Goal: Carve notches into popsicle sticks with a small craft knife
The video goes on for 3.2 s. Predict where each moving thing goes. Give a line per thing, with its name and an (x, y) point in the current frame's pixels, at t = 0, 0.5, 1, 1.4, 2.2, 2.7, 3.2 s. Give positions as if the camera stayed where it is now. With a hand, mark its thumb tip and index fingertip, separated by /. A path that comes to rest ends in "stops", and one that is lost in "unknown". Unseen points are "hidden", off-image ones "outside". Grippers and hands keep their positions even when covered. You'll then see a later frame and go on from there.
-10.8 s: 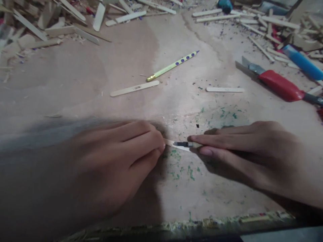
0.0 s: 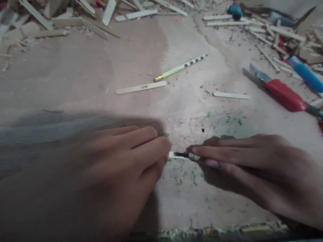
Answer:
wooden-handled craft knife: (195, 157) (197, 157) (198, 157) (205, 151) (204, 161) (195, 164) (190, 163)
notched popsicle stick: (173, 155) (176, 154) (173, 156) (176, 155) (177, 167) (176, 165) (172, 162)
left hand: (157, 161)/(154, 179) (153, 166)/(152, 177) (168, 151)/(154, 175) (183, 181)/(173, 171) (159, 158)/(152, 169) (155, 152)/(149, 170) (148, 139)/(153, 169)

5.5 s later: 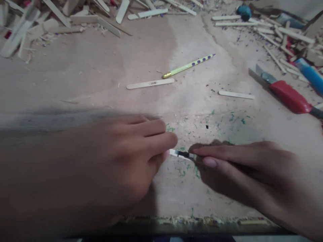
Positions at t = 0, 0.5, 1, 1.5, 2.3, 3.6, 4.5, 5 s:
wooden-handled craft knife: (195, 157) (200, 161) (197, 158) (194, 154) (177, 152) (189, 152) (201, 140) (205, 149)
notched popsicle stick: (174, 153) (176, 153) (177, 154) (181, 157) (173, 154) (175, 156) (177, 148) (183, 156)
left hand: (157, 161)/(154, 167) (167, 159)/(155, 167) (172, 159)/(159, 164) (171, 160)/(166, 162) (157, 156)/(151, 171) (155, 155)/(149, 168) (161, 142)/(150, 149) (167, 141)/(160, 153)
right hand: (201, 156)/(199, 179) (195, 153)/(216, 187) (205, 160)/(187, 163) (209, 161)/(195, 157) (199, 162)/(183, 154) (211, 163)/(193, 154) (212, 146)/(194, 139) (213, 153)/(192, 150)

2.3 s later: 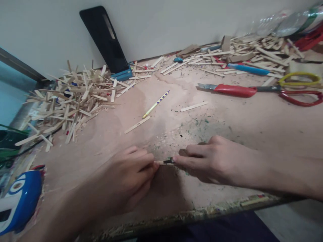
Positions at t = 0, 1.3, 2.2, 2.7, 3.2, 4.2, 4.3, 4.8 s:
wooden-handled craft knife: (171, 161) (175, 157) (179, 145) (181, 151) (191, 137) (175, 147) (175, 148) (182, 141)
notched popsicle stick: (163, 163) (165, 163) (165, 157) (167, 161) (155, 162) (158, 171) (157, 171) (161, 167)
left hand: (150, 167)/(152, 180) (149, 167)/(151, 178) (150, 157)/(148, 165) (150, 155)/(153, 165) (151, 147)/(151, 153) (153, 148)/(160, 154) (153, 148)/(160, 155) (155, 145)/(164, 150)
right hand: (190, 163)/(175, 161) (193, 160)/(180, 158) (185, 147)/(176, 147) (186, 151)/(175, 155) (179, 142)/(190, 139) (173, 146)/(173, 143) (173, 147)/(172, 143) (175, 142)/(180, 140)

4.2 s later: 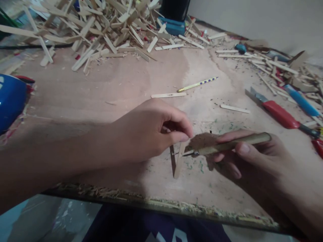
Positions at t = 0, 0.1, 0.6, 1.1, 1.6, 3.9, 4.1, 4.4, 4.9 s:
wooden-handled craft knife: (227, 145) (226, 146) (240, 143) (250, 147) (224, 125) hidden hidden hidden hidden
notched popsicle stick: (180, 157) (179, 157) (180, 154) (182, 155) (197, 152) hidden hidden (165, 52) (187, 61)
notched popsicle stick: (169, 95) (169, 95) (169, 95) (169, 95) (169, 95) (189, 51) (186, 51) (188, 52) hidden
left hand: (184, 131)/(190, 142) (183, 132)/(190, 142) (184, 129)/(190, 139) (174, 133)/(182, 144) (184, 136)/(179, 146) (162, 56)/(155, 58) (163, 55)/(154, 56) (165, 58)/(155, 55) (175, 74)/(167, 67)
right hand: (231, 144)/(221, 139) (230, 144)/(220, 138) (236, 140)/(227, 139) (239, 141)/(225, 146) (220, 141)/(205, 137) (191, 60)/(189, 68) (185, 61)/(181, 80) (184, 59)/(181, 81) unknown

